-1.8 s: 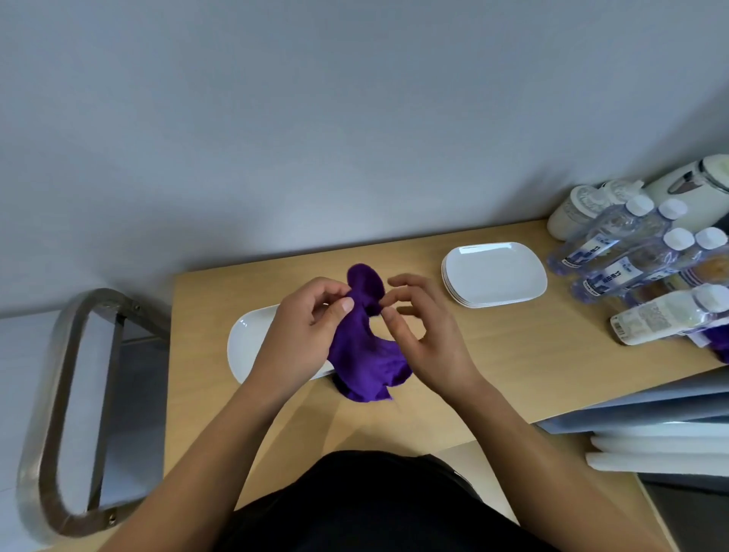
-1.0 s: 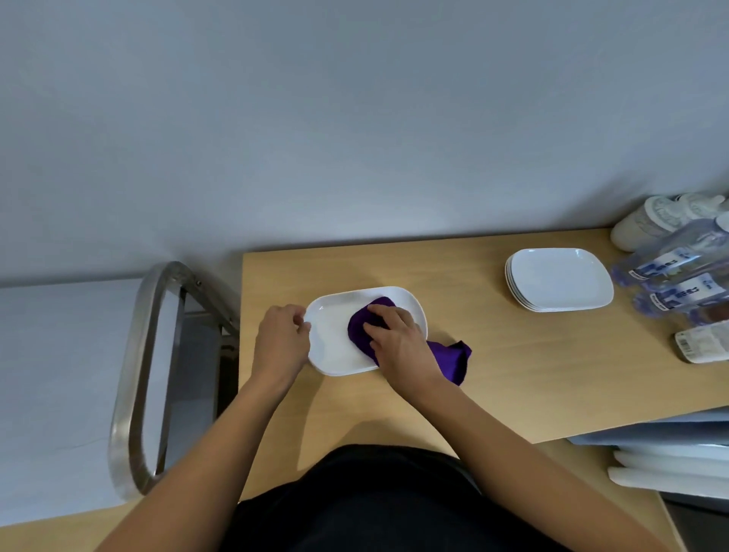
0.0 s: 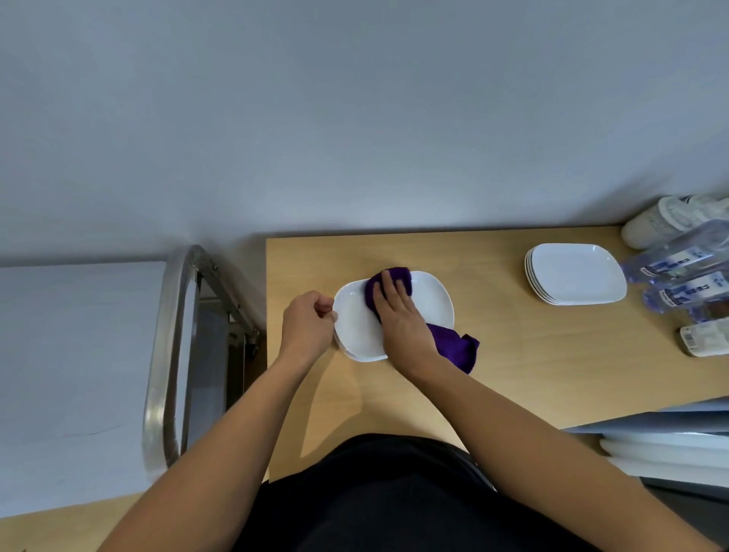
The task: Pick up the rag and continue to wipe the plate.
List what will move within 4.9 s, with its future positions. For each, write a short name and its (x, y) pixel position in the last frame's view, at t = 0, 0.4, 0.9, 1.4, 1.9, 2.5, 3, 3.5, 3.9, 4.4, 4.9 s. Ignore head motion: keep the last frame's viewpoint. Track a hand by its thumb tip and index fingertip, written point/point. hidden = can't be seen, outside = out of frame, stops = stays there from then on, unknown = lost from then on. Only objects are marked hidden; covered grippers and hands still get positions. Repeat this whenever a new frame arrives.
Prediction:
purple rag: (412, 319) (437, 331) (394, 357) (396, 347) (418, 366) (456, 366) (493, 351) (496, 352) (509, 278) (503, 251) (481, 317)
white oblong plate: (391, 315) (392, 318) (396, 320) (398, 318) (397, 319) (398, 317) (394, 319) (411, 319) (499, 297) (500, 291) (508, 274)
left hand: (331, 312)/(334, 305) (331, 316)/(334, 310) (331, 314)/(337, 309) (336, 314)/(341, 312) (331, 316)/(339, 317) (430, 331)/(419, 309) (438, 348)/(431, 320) (457, 339)/(452, 324) (509, 269)/(514, 267) (496, 272)/(521, 259) (503, 265)/(509, 253)
right hand: (389, 326)/(381, 276) (435, 344)/(424, 302) (363, 353)/(344, 311) (375, 333)/(359, 290) (432, 351)/(419, 325) (495, 335)/(482, 307) (531, 323)/(514, 297) (521, 314)/(502, 292) (524, 263)/(517, 236) (517, 260)/(515, 228) (491, 302)/(484, 280)

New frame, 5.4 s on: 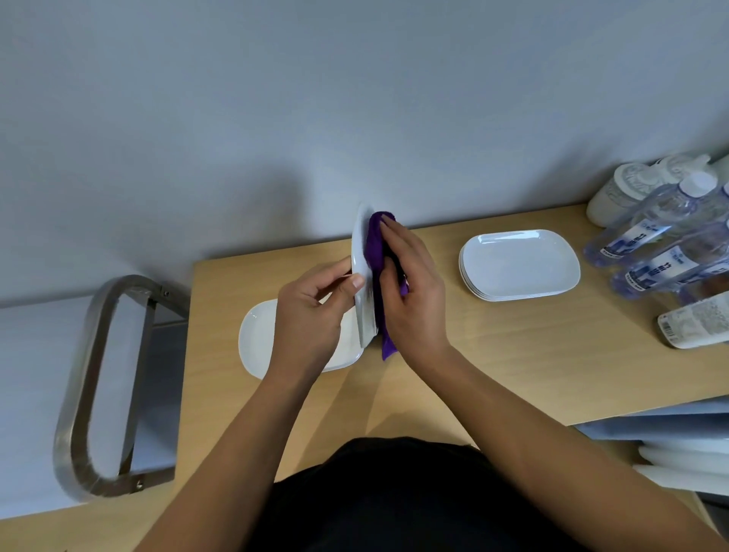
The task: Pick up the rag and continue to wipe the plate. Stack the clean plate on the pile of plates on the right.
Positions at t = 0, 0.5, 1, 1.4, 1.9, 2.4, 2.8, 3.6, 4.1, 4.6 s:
purple rag: (380, 279) (366, 321) (391, 338) (399, 276) (399, 344) (398, 360) stops
white oblong plate: (363, 277) (353, 272) (355, 294) (375, 309) (398, 287) (454, 272) (503, 267) (523, 252) (523, 262) (520, 260)
left hand: (358, 277)/(363, 255) (332, 265)/(344, 254) (326, 273)/(330, 258) (351, 285)/(362, 271) (384, 279)/(396, 264) (475, 308)/(491, 295) (441, 278)/(448, 265) (468, 253)/(471, 243) (475, 263)/(469, 253) (478, 263)/(463, 249)
right hand: (392, 261)/(385, 227) (367, 339)/(360, 325) (403, 321)/(397, 297) (408, 268)/(400, 243) (423, 328)/(407, 312) (514, 265)/(518, 244) (564, 272)/(572, 250) (583, 260)/(580, 235) (581, 267)/(580, 245) (570, 260)/(577, 242)

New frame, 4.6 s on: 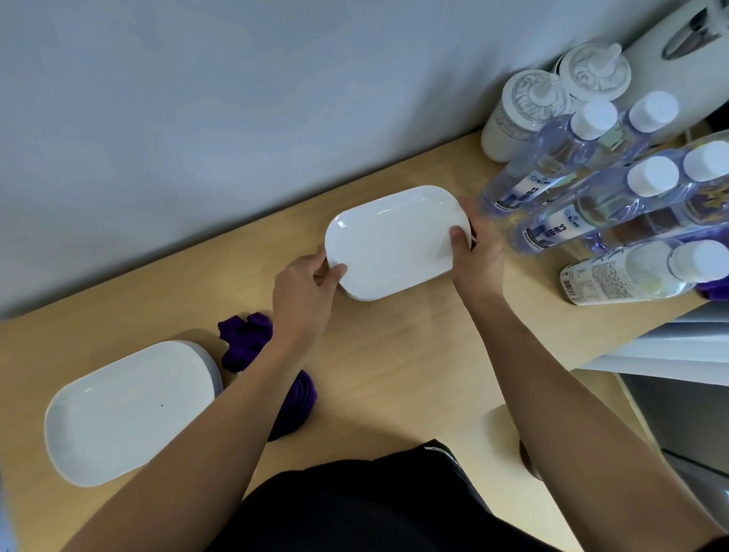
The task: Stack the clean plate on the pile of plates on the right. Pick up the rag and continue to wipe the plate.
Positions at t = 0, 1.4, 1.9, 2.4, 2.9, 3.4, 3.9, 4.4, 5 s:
purple rag: (276, 381) (284, 374) (231, 434) (211, 384) (226, 373) (202, 386) (197, 381) (239, 407) (201, 409)
white oblong plate: (130, 411) (130, 411) (130, 411) (148, 396) (157, 391) (165, 396) (165, 397) (152, 405) (160, 396)
left hand: (341, 263)/(324, 241) (251, 373)/(253, 353) (140, 402)/(150, 397) (26, 458)/(23, 436) (51, 454)/(48, 440) (50, 456)/(50, 443) (47, 451)/(43, 444) (33, 469)/(38, 453) (42, 456)/(44, 449)
right hand: (458, 228)/(464, 199) (275, 380)/(259, 357) (197, 409)/(197, 419) (156, 437)/(142, 416) (144, 399)/(128, 376) (169, 434)/(142, 419) (109, 434)/(77, 421) (202, 409)/(180, 391) (101, 455)/(82, 444)

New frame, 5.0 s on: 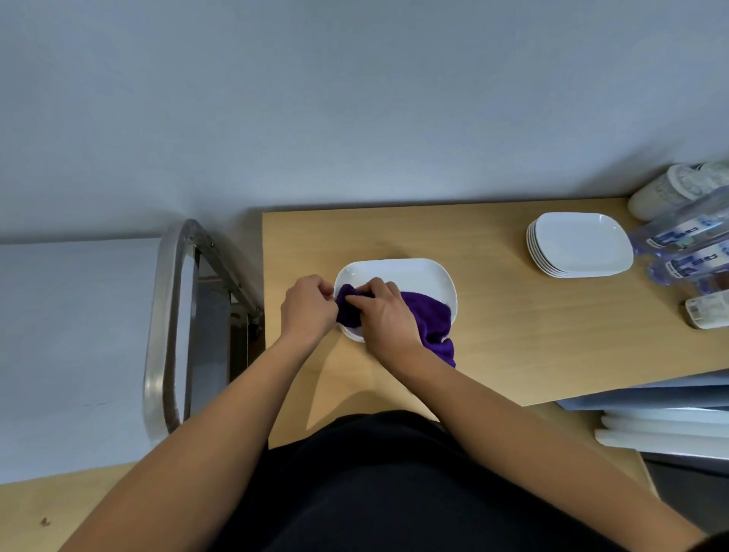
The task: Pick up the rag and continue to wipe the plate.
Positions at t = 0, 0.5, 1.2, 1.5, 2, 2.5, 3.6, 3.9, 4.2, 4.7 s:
purple rag: (416, 319) (415, 315) (434, 341) (467, 313) (480, 303) (485, 304) (461, 241) (450, 273) (450, 299) (458, 285)
white oblong plate: (395, 296) (396, 296) (398, 296) (398, 296) (387, 296) (390, 299) (447, 253) (446, 260) (448, 242) (436, 240)
left hand: (328, 301)/(336, 295) (327, 305)/(338, 296) (345, 295)/(332, 278) (445, 308)/(441, 292) (452, 322)/(448, 309) (453, 328)/(456, 322) (482, 236)/(499, 232) (465, 237)/(487, 239) (462, 222)/(491, 209) (454, 225)/(472, 239)
right hand: (366, 317)/(352, 305) (367, 309)/(354, 298) (468, 302)/(455, 284) (527, 262)/(513, 253) (509, 299)/(507, 300) (525, 303)/(524, 304) (497, 252)/(473, 230) (481, 236)/(465, 230) (454, 274)/(454, 293) (470, 264)/(455, 236)

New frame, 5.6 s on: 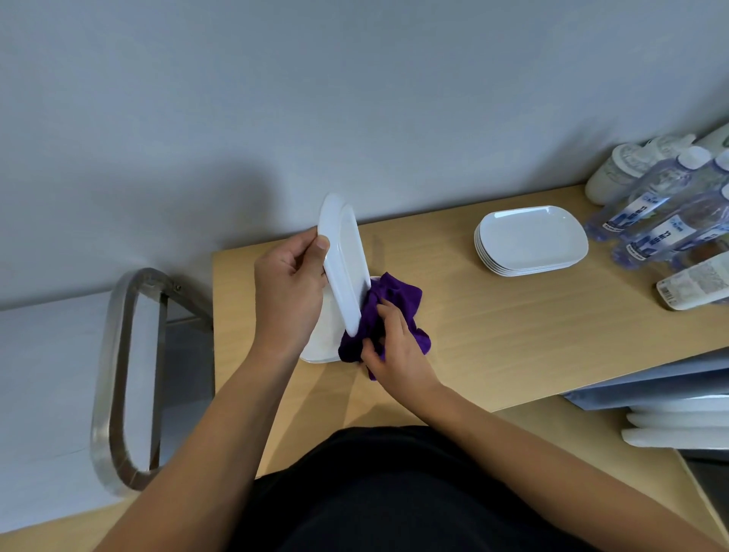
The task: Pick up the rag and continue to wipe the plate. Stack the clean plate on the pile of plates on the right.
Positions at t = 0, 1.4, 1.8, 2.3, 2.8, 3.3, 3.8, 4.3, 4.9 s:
purple rag: (384, 319) (426, 332) (426, 332) (426, 332) (426, 332) (426, 332) (426, 332) (428, 321) (486, 284)
white oblong plate: (344, 264) (430, 244) (482, 241) (504, 237) (523, 238) (537, 235) stops
left hand: (324, 237)/(342, 241) (455, 277)/(459, 259) (431, 246)/(419, 225) (442, 244)/(444, 227) (470, 243)/(469, 230) (486, 236)/(482, 227) (446, 259)/(445, 256) (446, 295)/(452, 279) (477, 239)/(483, 238)
right hand: (367, 341)/(373, 307) (474, 231)/(479, 233) (545, 237)/(538, 231) (564, 230)/(554, 222) (572, 239)/(564, 225) (583, 236)/(585, 221) (476, 276)/(470, 263) (472, 279)/(470, 273) (515, 250)/(521, 230)

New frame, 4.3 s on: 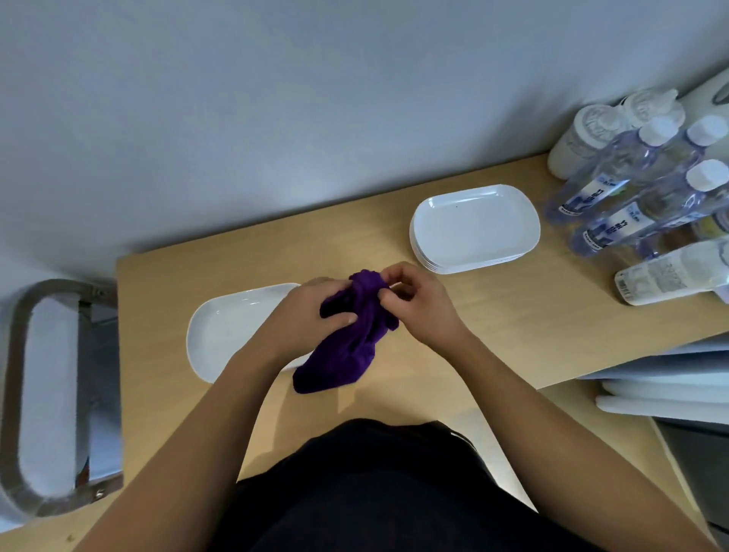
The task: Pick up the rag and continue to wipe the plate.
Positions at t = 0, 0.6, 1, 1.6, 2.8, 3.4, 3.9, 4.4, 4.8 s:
purple rag: (347, 332) (412, 289) (442, 254) (432, 256) (416, 305) (420, 338) (439, 343) (439, 343) (431, 343)
white oblong plate: (476, 226) (476, 226) (480, 213) (483, 215) (468, 244) (469, 246) (464, 247) (466, 232) (468, 234)
stack of white plates: (474, 233) (474, 233) (478, 221) (482, 223) (467, 251) (467, 252) (462, 254) (463, 240) (465, 241)
left hand: (353, 312)/(362, 292) (390, 244)/(398, 242) (414, 220)/(409, 215) (416, 218)/(419, 211) (389, 282)/(419, 273) (398, 273)/(420, 264) (416, 277)/(427, 252) (410, 254)/(419, 233) (409, 290)/(407, 288)
right hand: (381, 293)/(379, 286) (434, 256)/(442, 231) (477, 207)/(479, 199) (452, 220)/(469, 195) (433, 281)/(418, 256) (428, 325)/(414, 308) (507, 252)/(528, 224) (511, 245)/(530, 220) (441, 308)/(443, 306)

